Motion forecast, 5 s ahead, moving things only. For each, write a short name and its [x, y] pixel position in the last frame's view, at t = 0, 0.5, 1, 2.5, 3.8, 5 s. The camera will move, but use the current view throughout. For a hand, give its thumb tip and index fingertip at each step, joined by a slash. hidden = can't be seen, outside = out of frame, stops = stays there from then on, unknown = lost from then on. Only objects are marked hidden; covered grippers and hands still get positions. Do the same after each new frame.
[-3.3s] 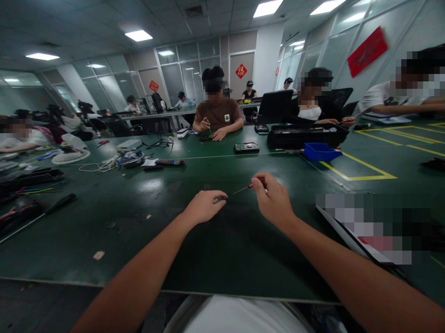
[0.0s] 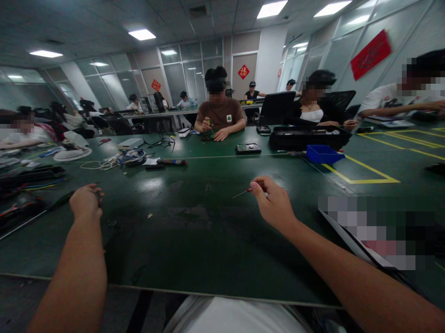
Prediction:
black cylindrical device with silver rim: [97, 193] [98, 193] [109, 191] [222, 194] stops
left hand: [98, 191]/[95, 187] [97, 191]/[96, 186] [111, 189]/[109, 181] [228, 200]/[231, 188] stops
right hand: [252, 183]/[249, 186] [252, 183]/[249, 186] [251, 183]/[248, 187] [251, 185]/[248, 184] [253, 179]/[251, 181] [249, 180]/[255, 194]

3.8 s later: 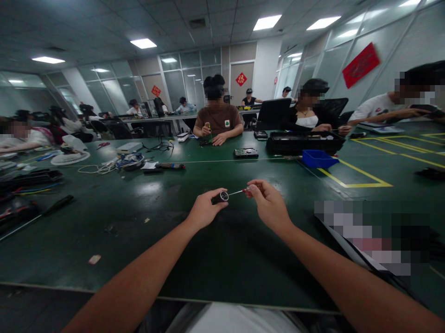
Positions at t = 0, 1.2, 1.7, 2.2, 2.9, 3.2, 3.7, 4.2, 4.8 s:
right hand: [250, 184]/[248, 185] [246, 184]/[252, 198] [245, 192]/[243, 196] [248, 191]/[242, 189] [254, 180]/[251, 188] [250, 183]/[247, 189] [250, 185]/[247, 189] [248, 190]/[243, 192] [251, 185]/[243, 187]

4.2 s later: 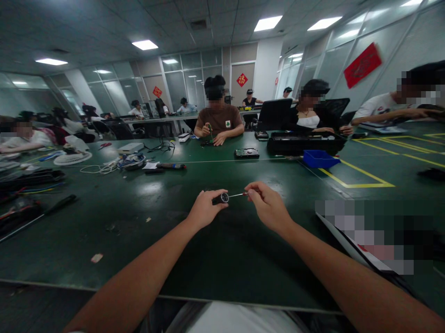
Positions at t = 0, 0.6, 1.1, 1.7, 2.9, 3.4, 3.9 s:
black cylindrical device with silver rim: [220, 199] [222, 201] [224, 198] [222, 200] [210, 192] [216, 212] [216, 215]
left hand: [227, 204]/[229, 192] [228, 207]/[230, 194] [229, 205]/[232, 192] [227, 205]/[231, 193] [214, 189]/[216, 183] [225, 218]/[227, 216] [222, 223]/[225, 219]
right hand: [249, 189]/[244, 192] [252, 184]/[244, 186] [256, 178]/[254, 187] [259, 178]/[257, 184] [254, 182]/[252, 189] stops

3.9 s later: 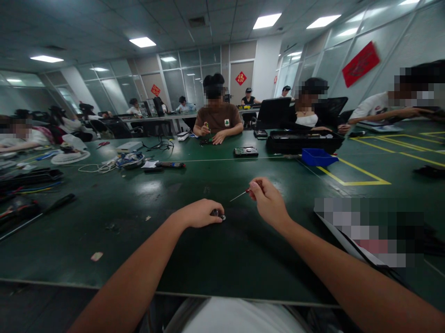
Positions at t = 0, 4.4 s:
black cylindrical device with silver rim: [216, 213] [71, 209]
left hand: [221, 221]/[224, 217] [80, 205]/[80, 195]

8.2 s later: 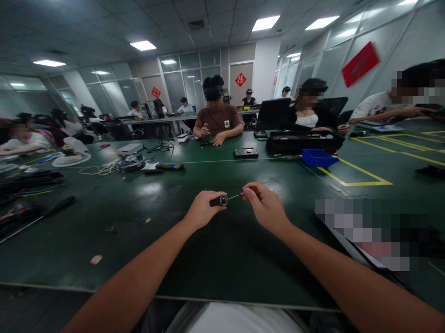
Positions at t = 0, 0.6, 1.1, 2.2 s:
small red-handled screwdriver: [241, 194] [243, 193] [245, 193] [248, 187]
left hand: [224, 207]/[228, 196] [224, 208]/[226, 196] [223, 206]/[224, 195] [242, 213]/[239, 209]
right hand: [245, 189]/[241, 191] [248, 187]/[245, 190] [250, 185]/[248, 189] [257, 182]/[252, 183]

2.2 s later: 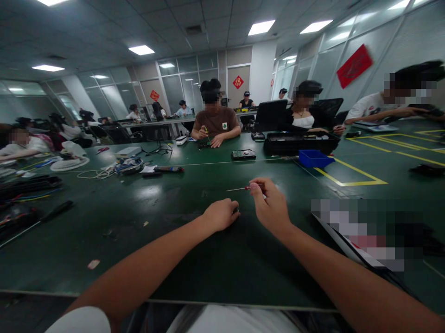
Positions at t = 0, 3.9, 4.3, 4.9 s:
black cylindrical device with silver rim: hidden [34, 236] [70, 221] [122, 198]
left hand: [240, 214]/[237, 211] [42, 228]/[40, 225] unknown
right hand: [253, 184]/[249, 184] [243, 188]/[241, 192] stops

